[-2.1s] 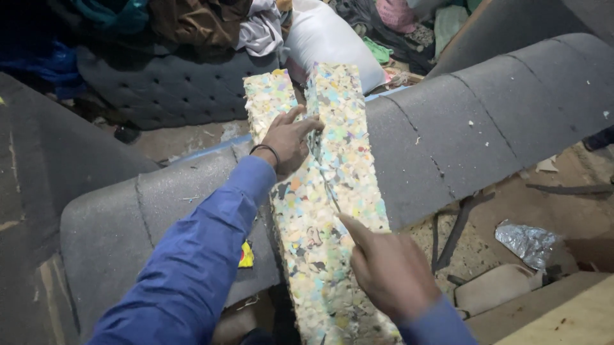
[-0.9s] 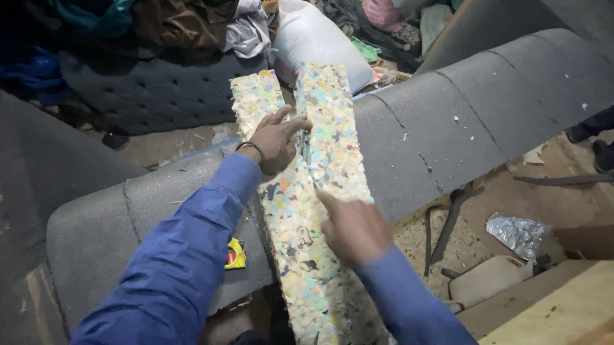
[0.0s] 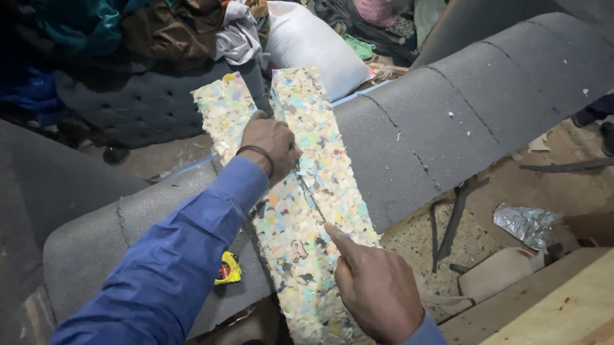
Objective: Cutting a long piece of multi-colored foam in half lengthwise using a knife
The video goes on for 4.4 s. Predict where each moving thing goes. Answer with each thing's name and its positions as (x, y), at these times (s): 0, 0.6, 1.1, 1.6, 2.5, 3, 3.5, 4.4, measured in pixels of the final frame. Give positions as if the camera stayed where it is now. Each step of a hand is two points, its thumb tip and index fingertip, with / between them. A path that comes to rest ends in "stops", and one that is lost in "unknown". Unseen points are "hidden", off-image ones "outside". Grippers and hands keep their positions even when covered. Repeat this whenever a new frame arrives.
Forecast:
long thin knife: (318, 210) (315, 202) (300, 191) (296, 191) (344, 249) (333, 250) (330, 254) (323, 236)
left hand: (303, 151)/(281, 156) (281, 156)/(292, 152) (287, 158)/(296, 144) (285, 155)/(296, 149) (296, 169)/(294, 154) (300, 175)/(287, 171) (311, 169)/(285, 172) (316, 164)/(276, 170)
right hand: (341, 260)/(331, 220) (334, 256)/(324, 214) (314, 230)/(303, 211) (313, 217)/(302, 199) (376, 327)/(367, 274) (358, 325)/(353, 284) (347, 315)/(341, 278) (348, 294)/(332, 249)

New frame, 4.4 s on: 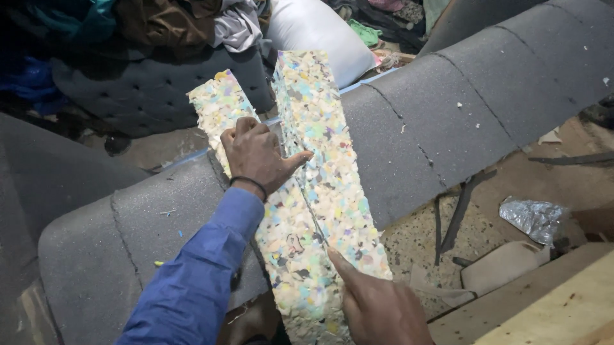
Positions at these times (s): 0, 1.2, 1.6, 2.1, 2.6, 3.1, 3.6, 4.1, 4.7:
long thin knife: (319, 231) (321, 230) (324, 237) (304, 201) (308, 212) (312, 224) (314, 230) (309, 225) (302, 218)
left hand: (314, 155)/(272, 161) (315, 154)/(274, 158) (281, 158)/(295, 152) (281, 160)/(300, 147) (278, 165)/(301, 144) (282, 165)/(302, 143) (297, 169)/(282, 181) (282, 197)/(282, 197) (297, 176)/(299, 161)
right hand: (345, 291)/(330, 244) (353, 284)/(330, 243) (351, 298)/(334, 251) (316, 244)/(307, 223) (336, 245)/(311, 234) (342, 267)/(317, 240) (332, 278)/(321, 247) (332, 274)/(316, 234) (314, 262)/(310, 245)

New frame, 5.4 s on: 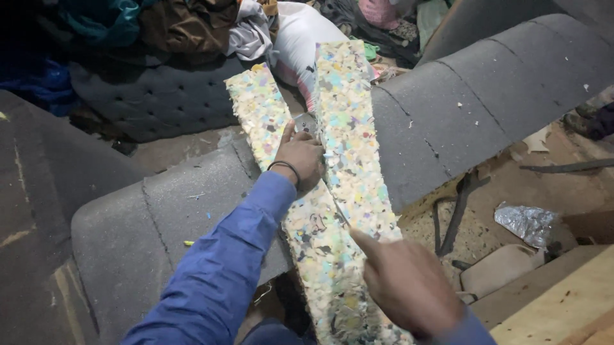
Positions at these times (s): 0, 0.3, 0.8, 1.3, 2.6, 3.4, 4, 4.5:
long multi-colored foam piece: (334, 196) (334, 197) (335, 199) (334, 195) (336, 184) (339, 182) (340, 191) (346, 190)
long thin knife: (342, 215) (343, 213) (348, 228) (351, 231) (352, 203) (356, 206) (357, 214) (357, 205)
left hand: (320, 163)/(318, 161) (329, 167)/(312, 165) (336, 169)/(313, 157) (337, 165)/(317, 153) (321, 139)/(312, 123) (325, 137)/(315, 120) (314, 149)/(315, 133) (330, 145)/(274, 131)
right hand: (371, 263)/(353, 230) (370, 255)/(352, 225) (372, 279)/(359, 238) (375, 283)/(359, 243) (376, 240)/(359, 207) (378, 239)/(360, 209) (384, 264)/(367, 231) (382, 255)/(367, 217)

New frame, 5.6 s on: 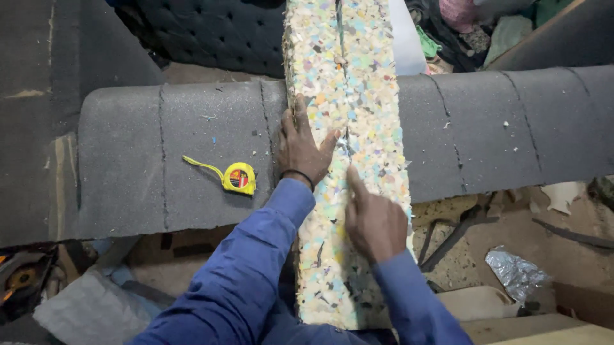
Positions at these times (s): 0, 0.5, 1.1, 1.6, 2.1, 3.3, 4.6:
long multi-colored foam piece: (349, 149) (348, 155) (351, 156) (355, 165) (358, 171) (359, 165) (357, 159)
long thin knife: (349, 159) (350, 160) (354, 191) (359, 190) (365, 194) (368, 195) (362, 195)
left hand: (338, 132)/(298, 96) (338, 131)/(296, 97) (340, 131)/(297, 99) (345, 135)/(301, 103) (353, 134)/(363, 108) (364, 133)/(357, 118) (357, 108)/(354, 106)
right hand: (348, 202)/(344, 171) (356, 199)/(352, 165) (357, 242)/(358, 202) (368, 240)/(360, 202) (368, 243)/(366, 202) (369, 247)/(370, 203) (362, 257)/(366, 213)

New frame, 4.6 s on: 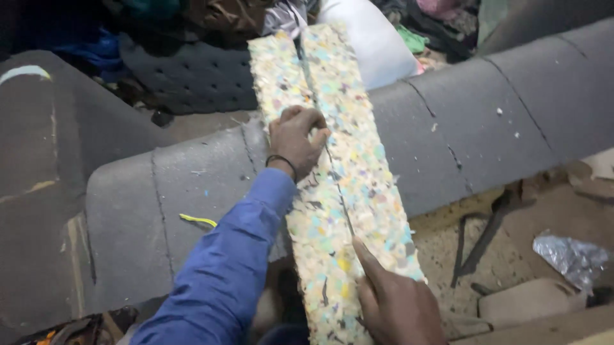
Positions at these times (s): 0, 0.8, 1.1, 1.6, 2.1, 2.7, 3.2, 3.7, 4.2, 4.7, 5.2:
long multi-colored foam piece: (338, 182) (330, 172) (333, 172) (334, 181) (338, 178) (336, 175) (328, 174) (333, 175) (333, 177) (332, 177) (327, 177)
long thin knife: (347, 218) (322, 150) (335, 198) (352, 235) (361, 230) (354, 217) (329, 170) (343, 207) (353, 241) (352, 219) (328, 165)
left hand: (326, 132)/(323, 131) (315, 139)/(322, 120) (306, 141)/(325, 126) (324, 143)/(318, 134) (335, 159)/(325, 160) (318, 156)/(330, 152) (313, 159)/(331, 148) (313, 163)/(330, 148) (325, 155)/(324, 151) (325, 147)/(331, 125) (315, 147)/(325, 124)
right hand: (358, 285)/(356, 237) (326, 184)/(324, 175) (354, 249)/(346, 207) (371, 311)/(367, 260) (393, 313)/(379, 256) (378, 294)/(364, 242) (340, 217)/(332, 186) (354, 257)/(349, 217) (372, 320)/(364, 264) (376, 291)/(367, 238) (335, 210)/(329, 185)

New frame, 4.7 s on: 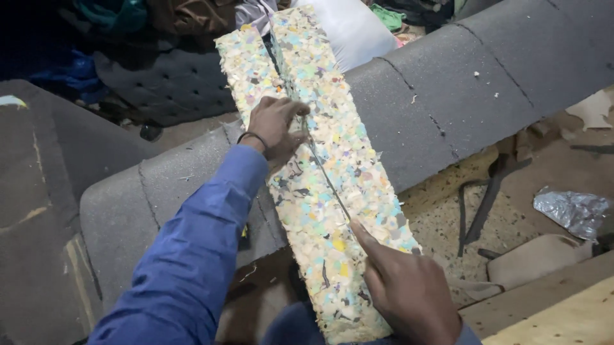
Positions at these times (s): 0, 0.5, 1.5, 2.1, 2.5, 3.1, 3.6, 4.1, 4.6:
long thin knife: (338, 199) (310, 151) (345, 222) (349, 227) (362, 244) (364, 218) (338, 192) (331, 183) (332, 190)
left hand: (306, 134)/(309, 112) (298, 136)/(305, 112) (298, 138)/(307, 109) (306, 135)/(300, 121) (312, 123)/(295, 129) (305, 129)/(306, 118) (295, 129)/(303, 113) (296, 128)/(305, 116) (298, 131)/(306, 118)
right hand: (369, 265)/(355, 216) (322, 194)/(314, 171) (374, 284)/(356, 238) (375, 286)/(361, 241) (388, 309)/(378, 258) (385, 275)/(382, 234) (368, 259)/(351, 211) (354, 230)/(339, 194) (352, 234)/(338, 199)

